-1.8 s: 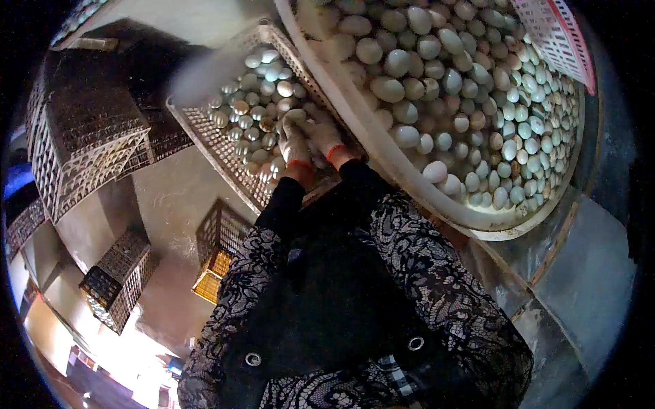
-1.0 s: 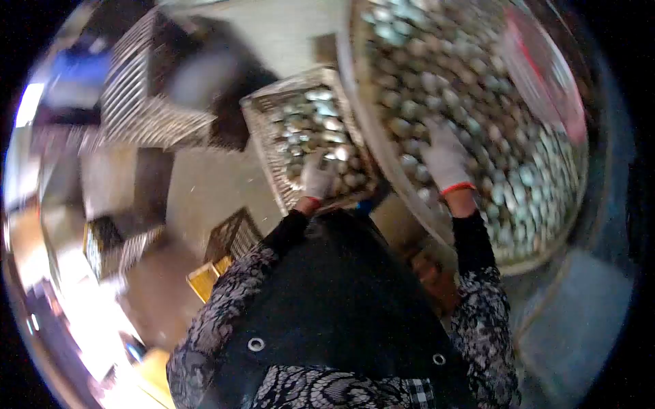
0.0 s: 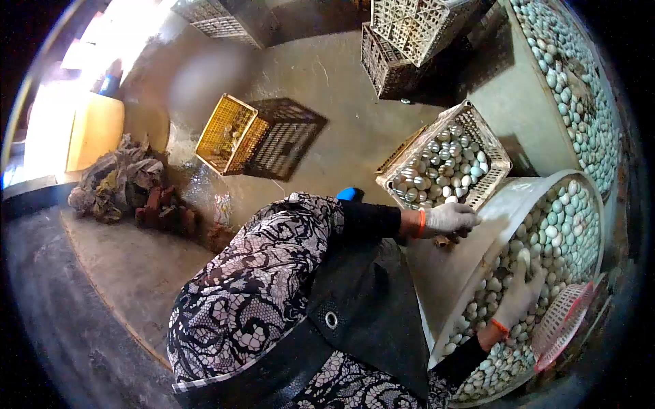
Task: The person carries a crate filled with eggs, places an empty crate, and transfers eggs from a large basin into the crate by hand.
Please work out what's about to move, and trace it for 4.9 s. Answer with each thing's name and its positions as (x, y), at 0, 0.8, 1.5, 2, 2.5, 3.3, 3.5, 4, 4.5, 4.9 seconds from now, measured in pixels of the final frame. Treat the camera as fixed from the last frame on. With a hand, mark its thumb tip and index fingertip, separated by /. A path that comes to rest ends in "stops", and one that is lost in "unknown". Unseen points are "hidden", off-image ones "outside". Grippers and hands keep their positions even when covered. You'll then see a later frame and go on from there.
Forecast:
handful of pale duck eggs: hidden hidden hidden (507, 295) (509, 294) (517, 300) (519, 297) (532, 306) (516, 206) (453, 180)
left hand: (474, 221)/(472, 221) (250, 105)/(248, 107) (511, 273)/(514, 264) (513, 292)/(509, 275) (513, 294)/(509, 278) (520, 295)/(516, 284) (522, 294)/(517, 283) (531, 305)/(534, 291) (507, 204)/(507, 196) (455, 178)/(447, 172)
right hand: (525, 259)/(531, 260) (481, 287)/(488, 283) (492, 321)/(495, 317) (509, 298)/(499, 293) (507, 291)/(503, 288) (513, 296)/(514, 290) (514, 293)/(517, 287) (520, 299)/(528, 299) (510, 209)/(511, 206) (448, 184)/(452, 181)

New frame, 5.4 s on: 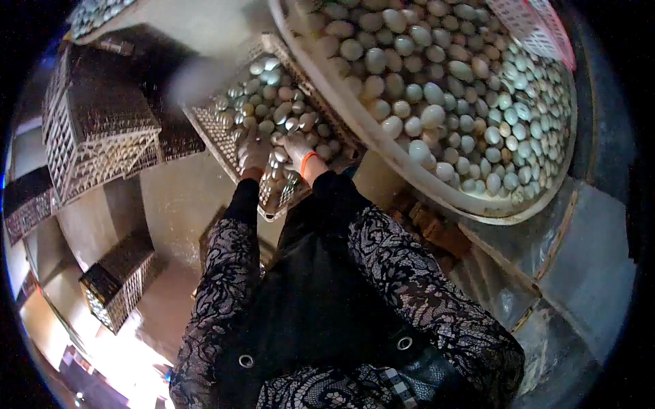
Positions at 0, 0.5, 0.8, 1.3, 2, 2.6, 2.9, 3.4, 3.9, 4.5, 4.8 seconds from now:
handful of pale duck eggs: hidden hidden (428, 103) (427, 88) (456, 82) (475, 56) (232, 19) (217, 93) (230, 92) (228, 79) hidden
left hand: (268, 137)/(258, 129) (422, 98)/(415, 79) (419, 94)/(409, 75) (443, 75)/(416, 80) (470, 94)/(451, 65) (477, 57)/(458, 37) (197, 14)/(232, 3) (209, 89)/(214, 88) (228, 99)/(217, 93) (374, 51)/(369, 32) (409, 59)/(388, 48)
right hand: (275, 146)/(278, 140) (472, 147)/(470, 129) (444, 118)/(444, 92) (430, 99)/(429, 79) (453, 95)/(452, 78) (481, 70)/(481, 52) (227, 28)/(236, 2) (225, 104)/(213, 90) (235, 95)/(231, 85) (435, 119)/(435, 93) (437, 100)/(440, 79)

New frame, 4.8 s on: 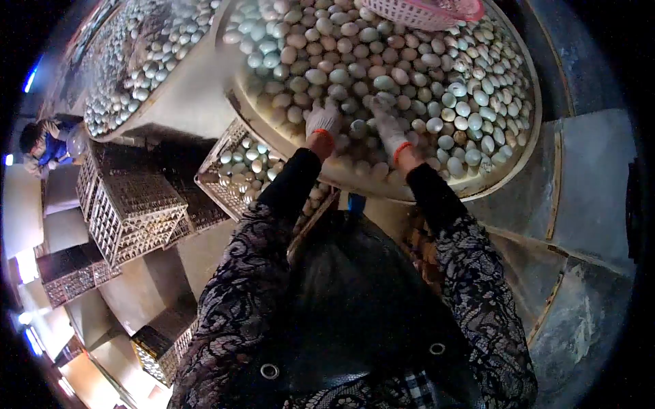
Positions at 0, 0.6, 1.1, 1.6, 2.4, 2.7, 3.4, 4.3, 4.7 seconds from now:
handful of pale duck eggs: hidden (354, 111) (353, 105) (363, 104) (206, 161) (240, 148) (245, 145) hidden hidden
left hand: (337, 101)/(325, 97) (351, 104)/(348, 103) (341, 100)/(341, 102) (351, 86)/(349, 92) (191, 156)/(199, 151) (234, 144)/(234, 143) (239, 147)/(230, 141) (352, 105)/(339, 92) (352, 91)/(345, 95)
right hand: (371, 120)/(370, 102) (363, 115)/(356, 100) (358, 110)/(360, 95) (372, 106)/(369, 88) (208, 162)/(205, 144) (242, 139)/(242, 131) (249, 156)/(251, 145) (357, 111)/(358, 98) (356, 110)/(358, 102)

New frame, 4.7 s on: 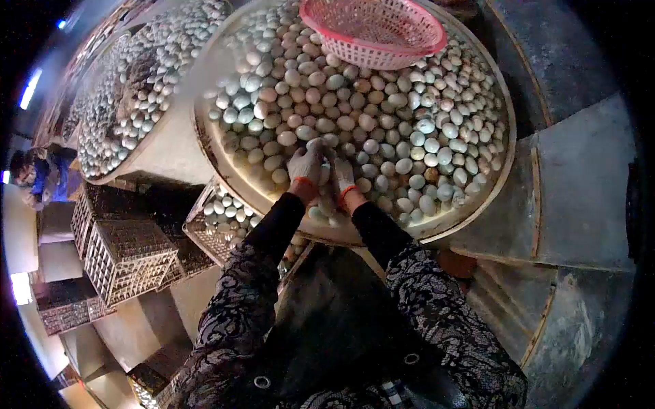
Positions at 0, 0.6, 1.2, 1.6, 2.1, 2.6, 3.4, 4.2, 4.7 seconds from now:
handful of pale duck eggs: (323, 158) (327, 156) (200, 177) (224, 217) (227, 228) hidden hidden hidden hidden
handful of pale duck eggs: hidden hidden hidden hidden hidden hidden (330, 177) (328, 171) (334, 160)
left hand: (318, 144)/(314, 147) (316, 140)/(315, 143) (175, 176)/(184, 170) (215, 219)/(217, 215) (226, 229)/(220, 230) (213, 220)/(204, 212) (329, 177)/(324, 163) (311, 155)/(316, 166) (322, 148)/(323, 150)
right hand: (328, 158)/(330, 150) (336, 156)/(336, 146) (202, 174)/(201, 164) (225, 212)/(226, 213) (233, 237)/(225, 225) (260, 229)/(252, 216) (330, 169)/(329, 160) (333, 150)/(323, 151) (331, 147)/(329, 140)

